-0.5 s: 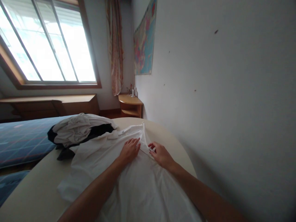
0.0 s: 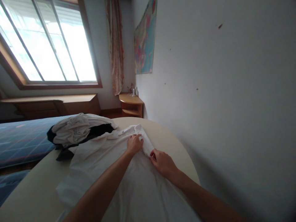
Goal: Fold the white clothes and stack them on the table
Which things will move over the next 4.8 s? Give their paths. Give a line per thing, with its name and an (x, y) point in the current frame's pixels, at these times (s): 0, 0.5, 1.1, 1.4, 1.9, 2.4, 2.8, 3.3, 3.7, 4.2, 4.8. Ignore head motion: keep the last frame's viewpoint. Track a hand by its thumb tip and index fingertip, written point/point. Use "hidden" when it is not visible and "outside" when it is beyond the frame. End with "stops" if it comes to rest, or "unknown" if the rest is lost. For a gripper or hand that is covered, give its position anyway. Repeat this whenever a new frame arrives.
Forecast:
white T-shirt: (133, 176) (131, 176) (129, 175) (129, 173) (127, 171) (128, 168) (130, 169) (131, 169) (132, 168) (133, 170) (127, 172)
left hand: (142, 139)/(141, 135) (141, 131)/(139, 129) (137, 145)/(137, 138) (142, 149)/(139, 139) (145, 155)/(146, 146) (118, 137)/(118, 136) (124, 139)/(124, 137) (129, 141)/(125, 135) (130, 141)/(128, 135) (130, 140)/(129, 136) (96, 142)/(92, 144)
right hand: (151, 157)/(151, 157) (146, 154)/(145, 153) (139, 148)/(138, 147) (138, 138)/(136, 136) (134, 133)/(135, 132) (137, 132)/(138, 129) (139, 129)/(141, 127) (139, 132)/(145, 128) (139, 131)/(144, 128) (141, 140)/(144, 133) (136, 137)/(142, 133)

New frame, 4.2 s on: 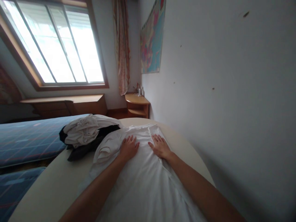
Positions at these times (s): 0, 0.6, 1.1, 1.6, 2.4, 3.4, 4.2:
white T-shirt: (141, 174) (136, 176) (142, 175) (146, 179) (150, 182) (147, 176) (144, 176)
left hand: (138, 143)/(136, 138) (105, 144)/(100, 146) (128, 151)/(127, 145) (129, 153)/(129, 147) (163, 150)/(164, 144) (158, 148)/(160, 144) (141, 147)/(141, 141)
right hand: (149, 142)/(152, 136) (144, 140)/(150, 135) (155, 146)/(156, 139) (163, 150)/(165, 150) (176, 184)/(171, 173) (163, 147)/(160, 143) (153, 151)/(157, 142)

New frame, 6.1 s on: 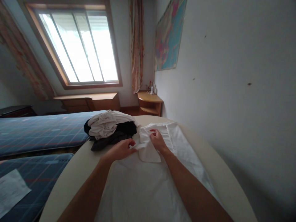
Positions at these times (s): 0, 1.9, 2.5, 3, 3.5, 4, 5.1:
white T-shirt: (152, 173) (153, 167) (152, 171) (152, 173) (152, 172) (153, 171) (162, 170)
left hand: (136, 149)/(135, 146) (122, 148)/(125, 144) (124, 146)/(127, 145) (125, 147)/(131, 144) (131, 152)/(135, 151) (128, 147)/(130, 145) (137, 147)/(138, 145)

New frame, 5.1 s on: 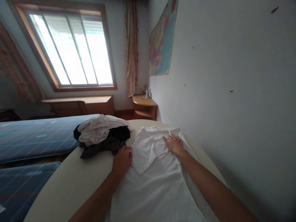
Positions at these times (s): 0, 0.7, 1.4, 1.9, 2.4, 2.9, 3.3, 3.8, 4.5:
white T-shirt: (155, 175) (156, 170) (156, 169) (155, 170) (155, 172) (158, 175) (161, 176) (167, 176) (170, 178)
left hand: (130, 152)/(131, 150) (129, 152)/(131, 148) (128, 151)/(130, 149) (128, 151)/(130, 148) (128, 151)/(128, 148) (129, 152)/(129, 149) (141, 152)/(144, 152) (158, 158)/(161, 157) (172, 174)/(169, 159)
right hand: (164, 137)/(167, 136) (141, 126)/(141, 125) (139, 133)/(138, 130) (137, 131)/(136, 128) (133, 140)/(137, 134) (139, 142)/(144, 136) (137, 135)/(142, 134) (156, 133)/(155, 127) (162, 141)/(163, 135)

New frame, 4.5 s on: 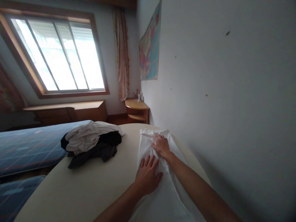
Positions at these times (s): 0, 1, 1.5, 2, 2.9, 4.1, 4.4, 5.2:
white T-shirt: (160, 178) (146, 169) (145, 173) (146, 176) (144, 183) (144, 182) (144, 185) (146, 191)
left hand: (161, 174)/(159, 159) (144, 156)/(142, 145) (142, 153)/(141, 145) (138, 155)/(138, 149) (128, 215)/(136, 196) (120, 181)/(122, 180) (118, 175)/(121, 171) (118, 174)/(122, 169)
right hand: (152, 143)/(153, 137) (135, 138)/(139, 132) (144, 147)/(149, 141) (143, 149)/(147, 141) (154, 194)/(154, 186) (143, 170)/(141, 168) (134, 187)/(134, 185) outside

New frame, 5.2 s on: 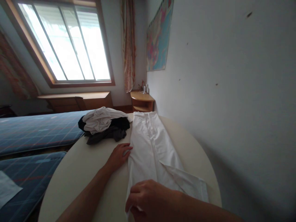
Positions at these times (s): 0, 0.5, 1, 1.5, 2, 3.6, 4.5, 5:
white T-shirt: (154, 163) (152, 162) (151, 162) (152, 159) (153, 158) (151, 160) (151, 155) (150, 156)
left hand: (129, 151)/(132, 148) (127, 153)/(133, 147) (134, 156)/(137, 154) (129, 158)/(138, 153) (156, 178)/(164, 172) unknown
right hand: (132, 218)/(127, 215) (140, 208)/(136, 200) (162, 163)/(163, 163) (168, 194)/(157, 178) (160, 151)/(161, 151) (159, 148)/(156, 142) (150, 127)/(151, 128) (150, 130)/(149, 130)

